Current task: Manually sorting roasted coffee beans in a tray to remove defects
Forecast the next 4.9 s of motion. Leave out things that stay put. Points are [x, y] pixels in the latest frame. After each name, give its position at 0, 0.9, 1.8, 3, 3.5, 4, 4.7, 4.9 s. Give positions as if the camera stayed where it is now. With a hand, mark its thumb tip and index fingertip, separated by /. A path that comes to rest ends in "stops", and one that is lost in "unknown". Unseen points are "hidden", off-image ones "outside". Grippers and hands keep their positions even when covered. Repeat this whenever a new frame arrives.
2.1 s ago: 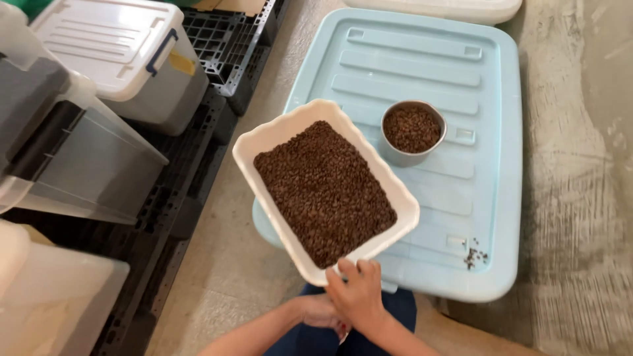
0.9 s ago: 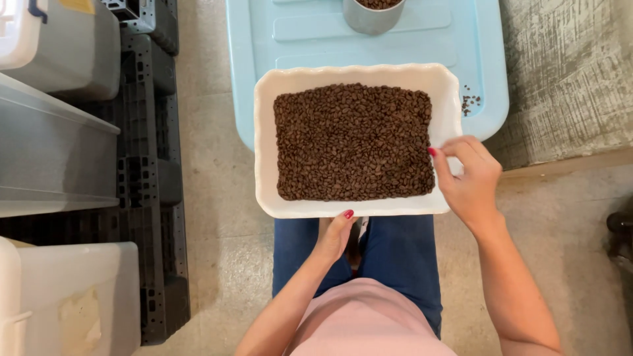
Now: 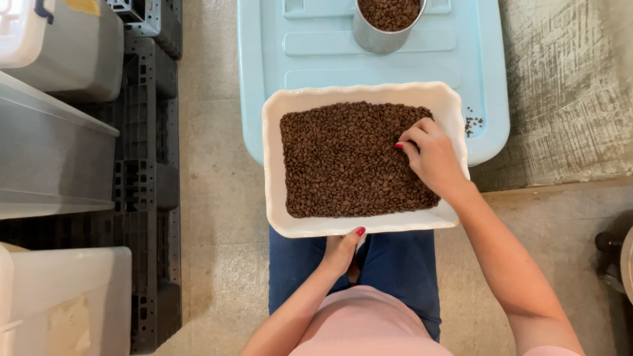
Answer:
right hand: [403, 143]/[402, 143] [333, 167]/[325, 153] [411, 120]/[405, 113] [411, 130]/[401, 127] [388, 127]/[380, 121] [410, 120]/[408, 115] [418, 168]/[408, 165] [420, 171]/[409, 169]

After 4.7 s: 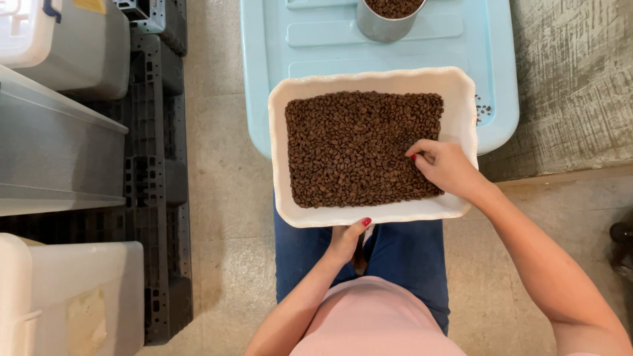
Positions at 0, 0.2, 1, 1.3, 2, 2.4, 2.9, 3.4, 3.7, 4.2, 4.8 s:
right hand: [422, 159]/[412, 158] [424, 163]/[413, 161] [391, 184]/[381, 180] [390, 180]/[384, 183] [370, 188]/[358, 187] [346, 192]/[336, 189] [340, 192]/[337, 191] [363, 172]/[354, 181] [336, 200]/[327, 207] [384, 135]/[374, 134] [342, 141]/[332, 142]

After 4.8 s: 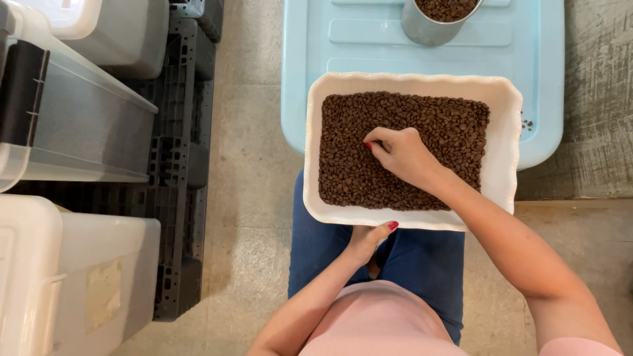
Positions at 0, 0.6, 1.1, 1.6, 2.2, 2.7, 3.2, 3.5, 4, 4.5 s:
right hand: [376, 143]/[365, 143] [387, 131]/[377, 134] [375, 147]/[363, 143] [368, 143]/[360, 142] [368, 141]/[353, 129] [427, 150]/[420, 136] [394, 143]/[387, 136] [364, 145]/[354, 144] [349, 144]/[344, 144] [377, 164]/[371, 175]

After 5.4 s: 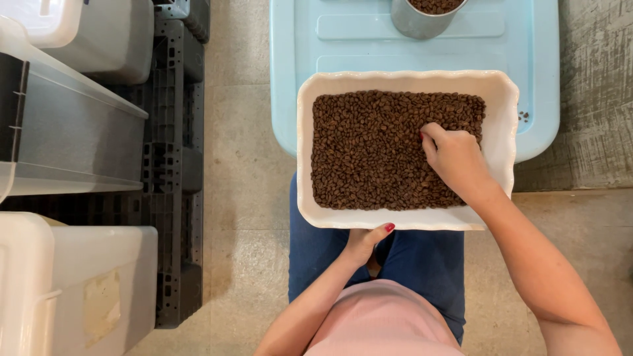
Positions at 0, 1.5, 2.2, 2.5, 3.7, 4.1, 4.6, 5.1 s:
right hand: [430, 135]/[427, 139] [431, 134]/[426, 132] [422, 128]/[420, 125] [432, 126]/[427, 130] [342, 155]/[331, 152] [340, 151]/[335, 151] [351, 149]/[343, 162] [340, 157]/[335, 159]

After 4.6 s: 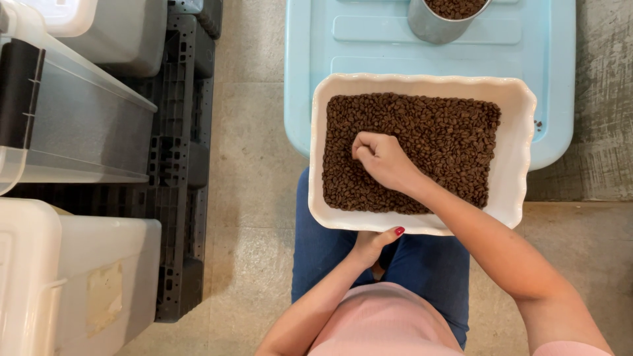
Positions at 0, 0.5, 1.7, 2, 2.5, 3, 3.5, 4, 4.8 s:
white tray of coffee beans: [420, 154] [420, 155] [412, 161] [407, 152] [409, 152] [408, 152] [409, 153] [409, 154] [416, 153]
left hand: [404, 232]/[393, 215] [407, 232]/[396, 215] [394, 235]/[393, 209] [395, 232]/[385, 211] [396, 232]/[381, 205] [391, 234]/[382, 210] [395, 237]/[381, 213] [393, 239]/[382, 216] [398, 234]/[388, 215]
right hand: [365, 150]/[357, 163] [352, 158]/[347, 160] outside [463, 14]/[446, 27] [430, 150]/[439, 123] [463, 150]/[452, 123] [432, 203]/[439, 161] [412, 175]/[407, 167] [411, 164]/[407, 166]

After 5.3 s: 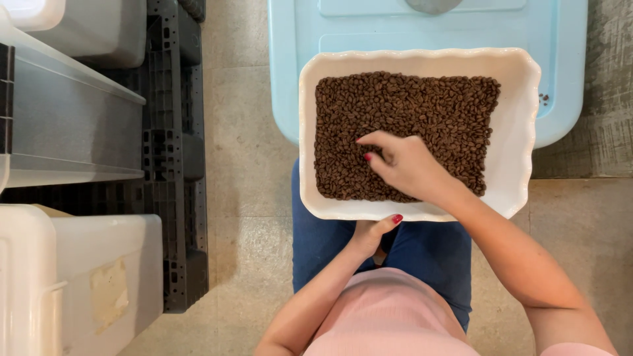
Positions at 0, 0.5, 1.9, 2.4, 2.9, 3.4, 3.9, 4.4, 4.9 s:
right hand: [381, 155]/[363, 143] [410, 148]/[403, 140] [394, 131]/[382, 139] [369, 131]/[362, 131] [383, 126]/[378, 125] [401, 141]/[389, 137] [386, 145]/[376, 139] [398, 139]/[389, 145] [371, 176]/[355, 176]

